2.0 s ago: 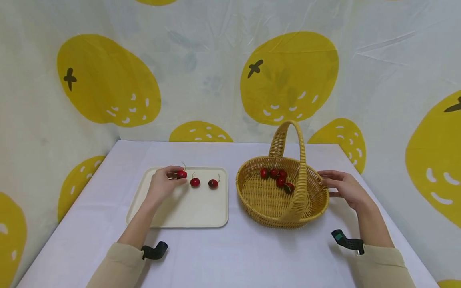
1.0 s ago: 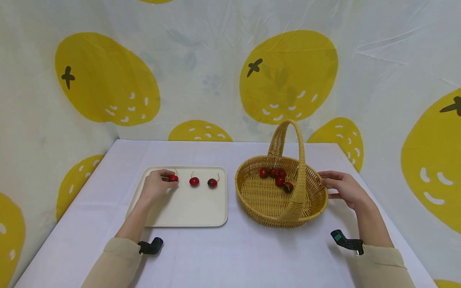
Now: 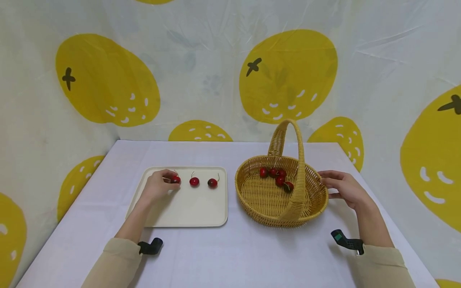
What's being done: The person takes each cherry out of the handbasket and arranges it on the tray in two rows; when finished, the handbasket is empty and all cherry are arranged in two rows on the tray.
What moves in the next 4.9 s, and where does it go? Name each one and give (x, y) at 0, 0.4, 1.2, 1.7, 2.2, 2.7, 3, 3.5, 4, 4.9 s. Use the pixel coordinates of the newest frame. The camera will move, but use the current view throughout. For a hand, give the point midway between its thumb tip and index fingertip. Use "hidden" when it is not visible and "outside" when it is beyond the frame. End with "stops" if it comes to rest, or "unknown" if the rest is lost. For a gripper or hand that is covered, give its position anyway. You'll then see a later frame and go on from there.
left hand: (181, 181) (180, 181) (187, 172) (217, 167) (245, 169) (267, 174) (275, 177) (289, 184) (295, 186) (296, 191)

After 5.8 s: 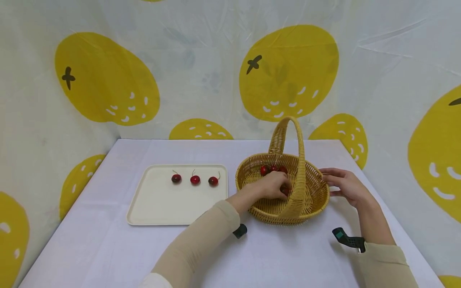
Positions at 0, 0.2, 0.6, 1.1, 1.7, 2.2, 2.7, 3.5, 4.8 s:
red cherry: (285, 190) (284, 190) (281, 189) (277, 184) (264, 172) (251, 171) (229, 174) (196, 177) (161, 175)
left hand: (295, 195) (293, 196) (290, 193) (284, 189) (272, 175) (258, 174) (237, 177) (203, 180) (166, 175)

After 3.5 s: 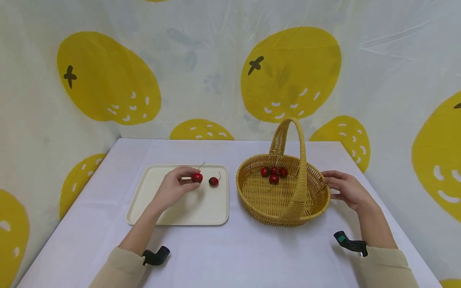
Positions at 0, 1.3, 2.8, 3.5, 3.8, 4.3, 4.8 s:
red cherry: (197, 178) (161, 175) (159, 179) stops
left hand: (203, 180) (167, 175) (165, 180) (162, 176) (171, 170) (192, 168) (211, 169)

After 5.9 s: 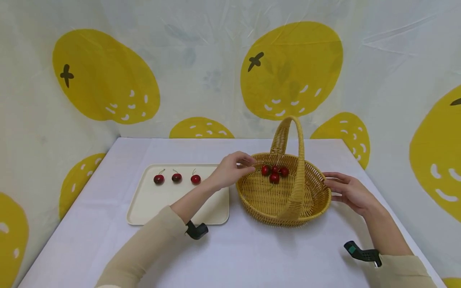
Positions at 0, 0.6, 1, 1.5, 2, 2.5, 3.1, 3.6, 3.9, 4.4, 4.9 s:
red cherry: (274, 178) (274, 178) (274, 178) (274, 178) (276, 182) (272, 185) (271, 183) (269, 176) (264, 170) (255, 165) (247, 165)
left hand: (260, 167) (277, 178) (279, 179) (282, 180) (284, 183) (280, 186) (280, 185) (277, 177) (274, 172) (264, 165) (254, 166)

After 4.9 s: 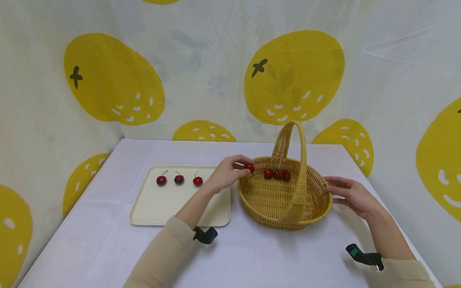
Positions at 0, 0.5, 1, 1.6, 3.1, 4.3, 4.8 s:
red cherry: (249, 168) (241, 170) (231, 170) (222, 170) (216, 201) stops
left hand: (256, 168) (248, 170) (241, 170) (229, 169) (224, 205) (225, 205) (223, 199)

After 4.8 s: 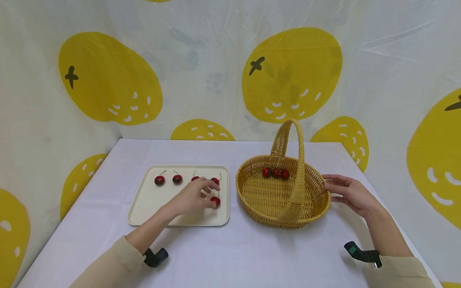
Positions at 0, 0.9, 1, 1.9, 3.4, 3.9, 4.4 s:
left hand: (222, 199) (252, 180) (256, 178) (284, 176) (295, 179) (300, 180) (295, 184)

